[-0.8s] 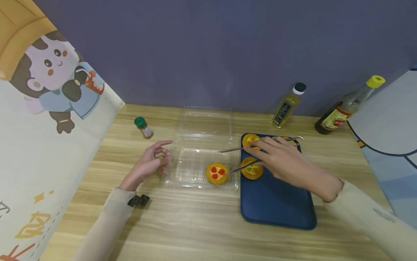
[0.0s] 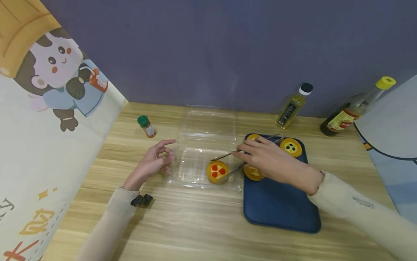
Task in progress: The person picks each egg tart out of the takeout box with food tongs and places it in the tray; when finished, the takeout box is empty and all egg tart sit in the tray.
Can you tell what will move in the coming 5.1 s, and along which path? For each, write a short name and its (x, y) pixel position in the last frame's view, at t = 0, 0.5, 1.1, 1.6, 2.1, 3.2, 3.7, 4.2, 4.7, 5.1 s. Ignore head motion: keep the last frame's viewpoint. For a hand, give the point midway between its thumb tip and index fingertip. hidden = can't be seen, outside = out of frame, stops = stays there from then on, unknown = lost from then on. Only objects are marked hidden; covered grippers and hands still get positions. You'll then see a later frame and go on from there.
egg tart with red fruit topping: (218, 171) (216, 167) (215, 166) (214, 160) (214, 160) (247, 150) (284, 153) (304, 162) (300, 169) (300, 170)
metal food tongs: (248, 153) (247, 151) (244, 152) (242, 152) (243, 153) (284, 154) (326, 163) (345, 177) (340, 183) (339, 184)
right hand: (246, 159) (240, 158) (238, 158) (236, 155) (236, 155) (275, 155) (316, 162) (338, 174) (331, 181) (332, 183)

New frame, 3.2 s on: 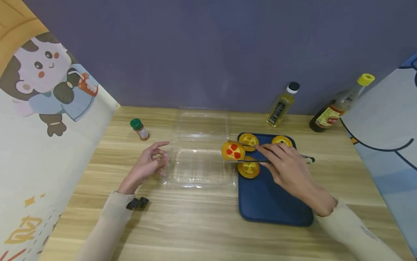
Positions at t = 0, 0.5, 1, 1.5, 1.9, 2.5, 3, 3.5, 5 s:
egg tart with red fruit topping: (233, 152) (269, 154) (289, 163) (287, 170) stops
metal food tongs: (270, 155) (309, 163) (328, 176) (325, 183) (325, 183) (325, 183) (326, 183) (328, 182) (339, 159)
right hand: (261, 156) (300, 162) (322, 174) (317, 180) (318, 182) (317, 182) (320, 181) (319, 179) (348, 165)

